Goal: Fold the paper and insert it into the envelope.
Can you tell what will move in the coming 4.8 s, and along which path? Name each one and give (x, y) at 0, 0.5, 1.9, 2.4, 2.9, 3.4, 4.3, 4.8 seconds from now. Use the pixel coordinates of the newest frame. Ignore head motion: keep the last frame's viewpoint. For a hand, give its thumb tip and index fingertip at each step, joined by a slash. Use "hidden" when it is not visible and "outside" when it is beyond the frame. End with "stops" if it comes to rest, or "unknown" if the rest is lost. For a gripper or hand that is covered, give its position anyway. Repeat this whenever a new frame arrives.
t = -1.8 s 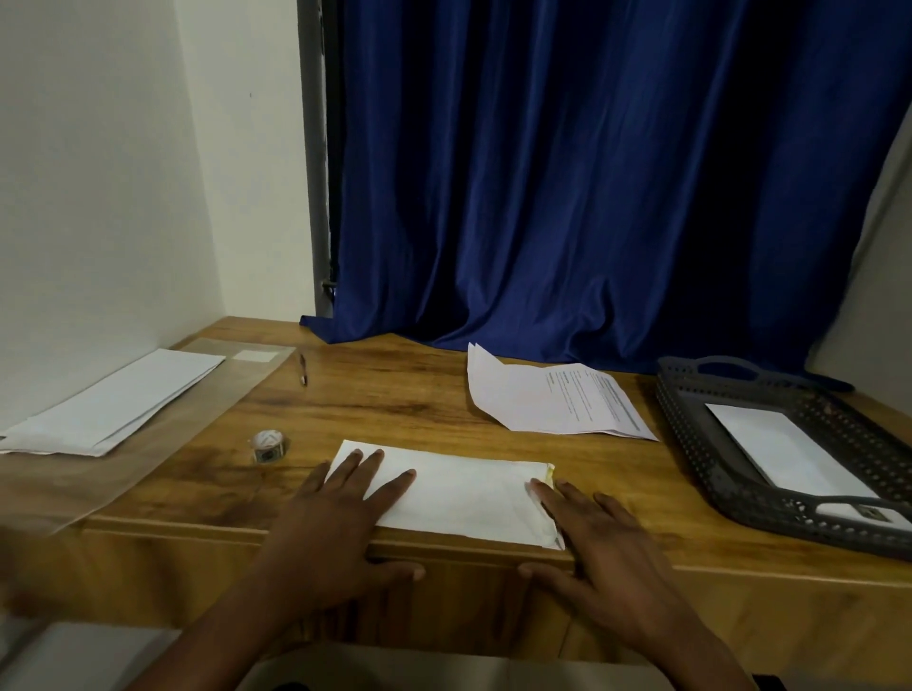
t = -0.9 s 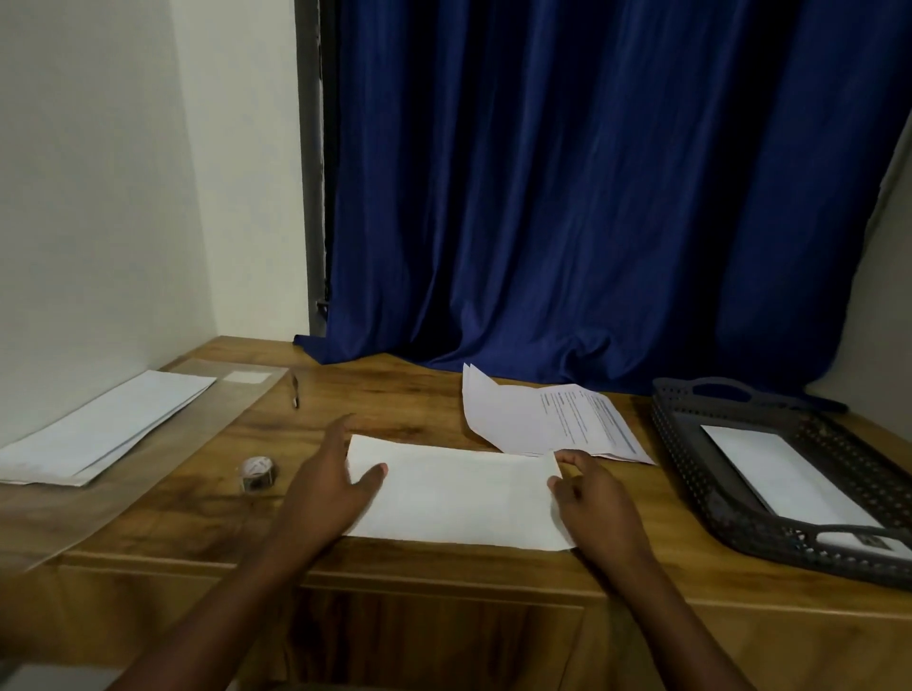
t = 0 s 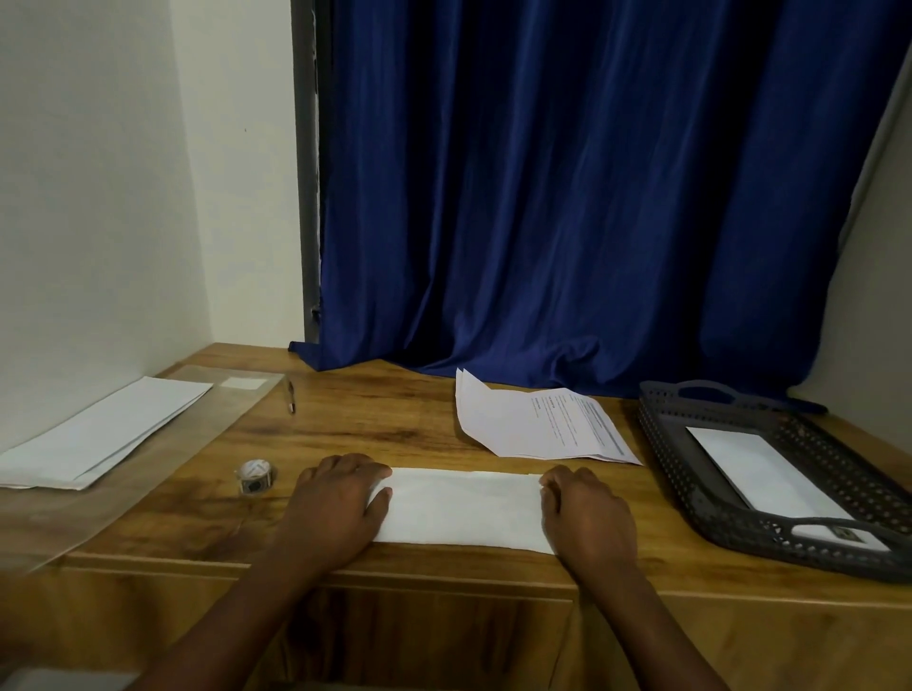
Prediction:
small roll of stamps: (255, 476) (255, 476) (250, 479) (415, 444) (439, 466) (437, 470) (436, 471) (429, 466)
left hand: (388, 490)/(390, 471) (466, 505)/(466, 463) (271, 493)/(263, 446) (423, 470)/(414, 432) (443, 487)/(435, 442) (432, 492)/(436, 444) (437, 491)/(441, 446) (436, 480)/(436, 445)
right hand: (546, 481)/(545, 475) (461, 491)/(467, 459) (498, 488)/(511, 475) (463, 464)/(455, 445) (450, 474)/(448, 448) (460, 479)/(458, 474) (465, 482)/(459, 480) (477, 476)/(471, 473)

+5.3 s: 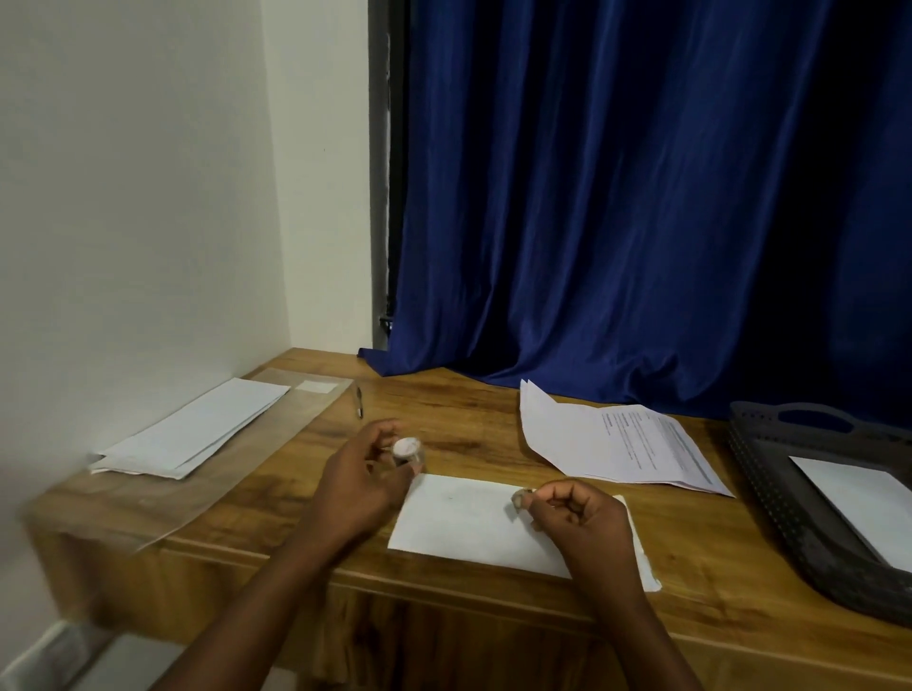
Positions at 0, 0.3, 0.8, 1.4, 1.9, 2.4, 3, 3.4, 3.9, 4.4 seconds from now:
small roll of stamps: (408, 453) (350, 473) stops
postage stamp: (522, 499) (517, 500) (624, 490) (591, 506) (595, 514) (594, 515) (591, 518) (592, 516) outside outside
left hand: (419, 463)/(408, 422) (366, 479)/(352, 441) (566, 536)/(553, 486) (596, 552)/(579, 507) (597, 551)/(592, 497) (593, 554)/(594, 503) (594, 556)/(595, 507) (595, 555)/(591, 505) (600, 552)/(563, 466) (599, 546)/(561, 460)
right hand: (523, 499)/(529, 501) (517, 502)/(530, 492) (629, 473)/(624, 470) (593, 489)/(590, 498) (598, 502)/(589, 513) (588, 513)/(592, 496) (575, 502)/(592, 489) (586, 511)/(590, 485) (588, 476)/(609, 489) (566, 492)/(587, 488)

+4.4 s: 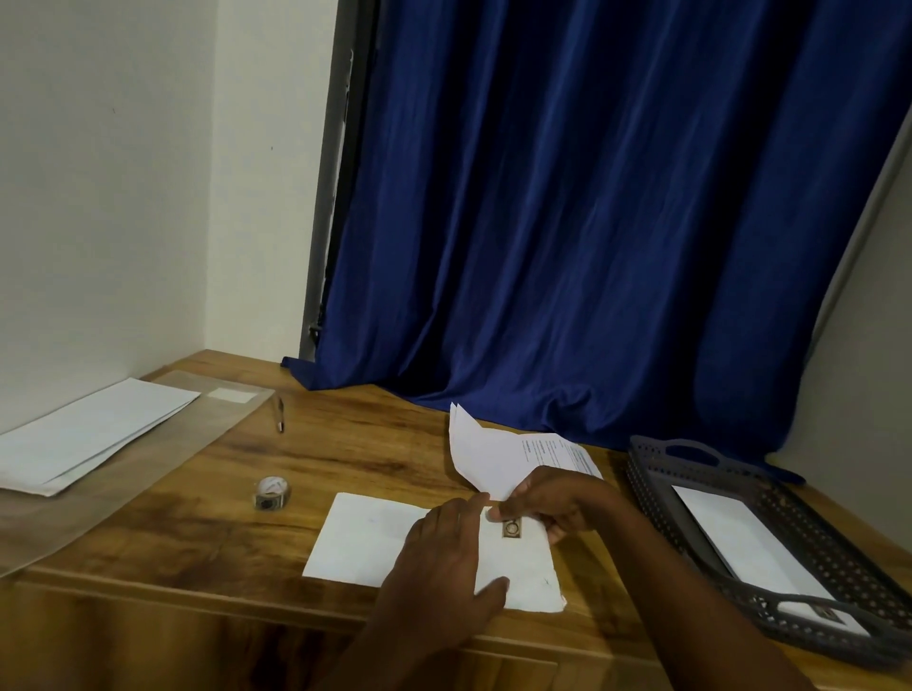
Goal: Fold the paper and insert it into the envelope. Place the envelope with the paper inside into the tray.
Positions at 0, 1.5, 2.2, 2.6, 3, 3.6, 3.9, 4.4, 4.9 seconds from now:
white envelope: (432, 549) (750, 539) stops
printed sheet of paper: (519, 456) (519, 456) (519, 456) (520, 459) (516, 453) (489, 496) (469, 546) (458, 563) (452, 557)
left hand: (516, 568)/(486, 485) (548, 577)/(528, 528) (546, 577)/(527, 530) (548, 578)/(526, 528) (549, 580)/(525, 527) (524, 558)/(526, 515) (456, 564)/(437, 506) (450, 535)/(447, 489) (426, 533)/(407, 489)
right hand: (488, 515)/(506, 511) (813, 574)/(826, 567) (632, 474)/(629, 453) (563, 493)/(561, 488) (556, 490)/(553, 483) (530, 557)/(522, 542) (512, 613)/(492, 592) (459, 503)/(457, 487) (496, 525)/(511, 497)

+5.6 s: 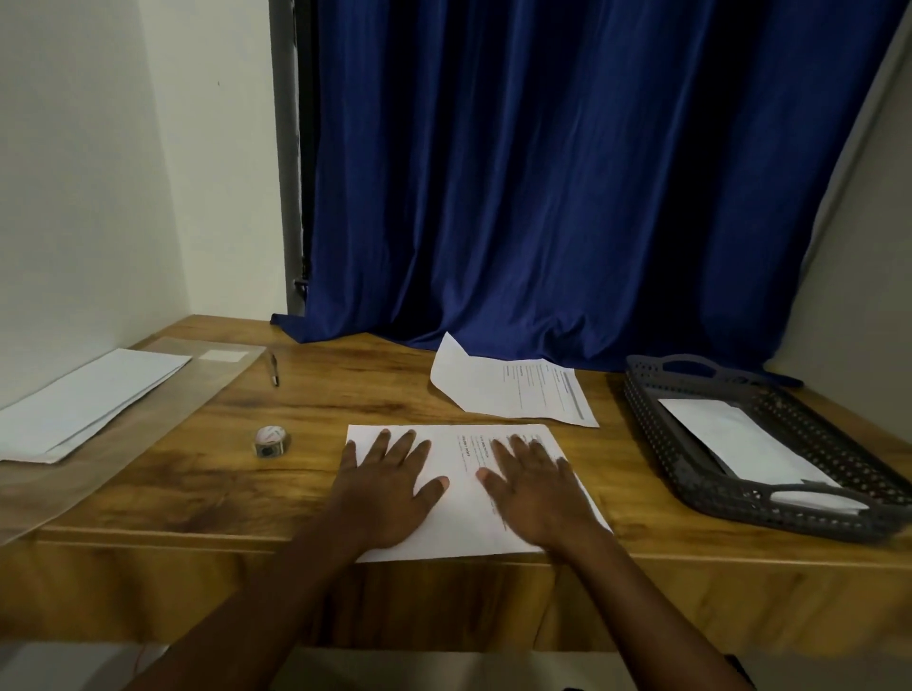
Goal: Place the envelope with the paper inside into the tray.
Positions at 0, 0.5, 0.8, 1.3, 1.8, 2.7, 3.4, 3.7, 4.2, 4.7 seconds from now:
printed sheet of paper: (463, 490) (467, 487) (456, 487) (455, 485) (461, 485) (425, 479) (447, 473) (453, 480) (447, 482) (455, 487)
left hand: (447, 479)/(430, 433) (460, 491)/(429, 435) (460, 493)/(430, 434) (459, 493)/(430, 435) (460, 492)/(429, 437) (337, 406)/(357, 388) (412, 484)/(426, 457) (430, 504)/(441, 451) (457, 544)/(443, 462) (407, 514)/(415, 474)
right hand: (483, 468)/(496, 434) (532, 463)/(562, 454) (545, 464)/(546, 473) (527, 501)/(567, 436) (553, 460)/(544, 438) (401, 576)/(433, 482) (394, 495)/(406, 488) (412, 476)/(419, 444) (466, 508)/(469, 462) (509, 525)/(500, 481)

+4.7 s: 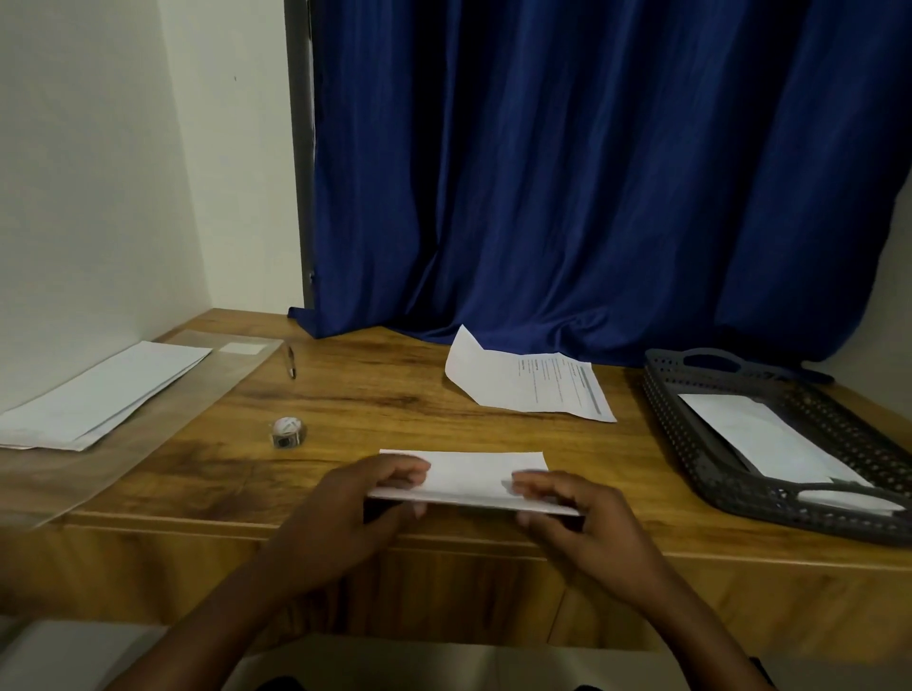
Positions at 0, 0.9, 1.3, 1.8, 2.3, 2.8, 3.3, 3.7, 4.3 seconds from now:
printed sheet of paper: (467, 480) (466, 475) (470, 473) (478, 472) (473, 475) (455, 534) (436, 445) (447, 464) (442, 464)
white envelope: (107, 392) (107, 392) (107, 392) (107, 392) (107, 392) (107, 392) (107, 392) (124, 368) (111, 368)
left hand: (420, 506)/(428, 467) (415, 460)/(412, 431) (442, 455)/(438, 435) (472, 506)/(468, 451) (473, 490)/(460, 440) (400, 551)/(428, 511) (315, 435)/(294, 371) (146, 384)/(135, 368) (85, 387)/(77, 380)
right hand: (522, 519)/(513, 475) (508, 456)/(523, 422) (508, 455)/(512, 431) (446, 469)/(445, 431) (476, 487)/(497, 442) (502, 580)/(497, 527) (435, 425)/(432, 433) (427, 446)/(446, 435) (442, 454)/(449, 412)

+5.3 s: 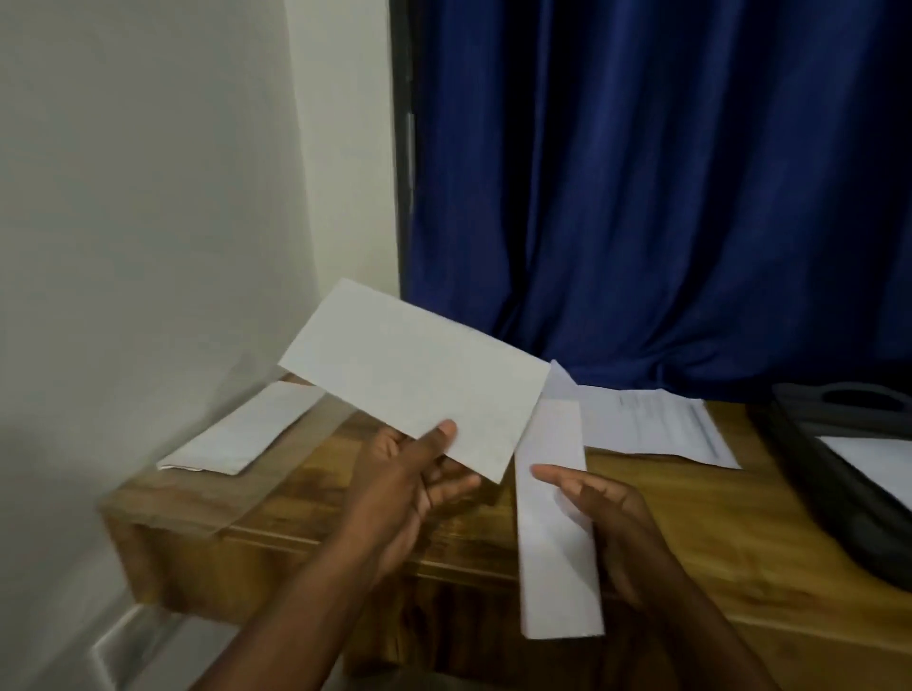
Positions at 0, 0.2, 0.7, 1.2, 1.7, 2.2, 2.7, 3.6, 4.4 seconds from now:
printed sheet of paper: (557, 516) (645, 561) (689, 562) (701, 578) (700, 572) (724, 556) (794, 584) (730, 545) (667, 511)
white envelope: (416, 373) (534, 435) (568, 479) (563, 488) (552, 478) (536, 476) (528, 474) stops
left hand: (450, 427)/(443, 409) (561, 485)/(549, 463) (652, 572)/(639, 512) (675, 604)/(663, 449) (665, 580)/(646, 446) (661, 560)/(620, 427) (650, 548)/(619, 429) (636, 565)/(629, 445) (634, 553)/(620, 437)
right hand: (553, 486)/(536, 478) (628, 481)/(610, 495) (653, 502)/(649, 521) (664, 496)/(663, 538) (651, 505)/(654, 536) (703, 510)/(716, 455) (745, 531)/(728, 529) (643, 507)/(667, 468) (751, 538)/(773, 587)

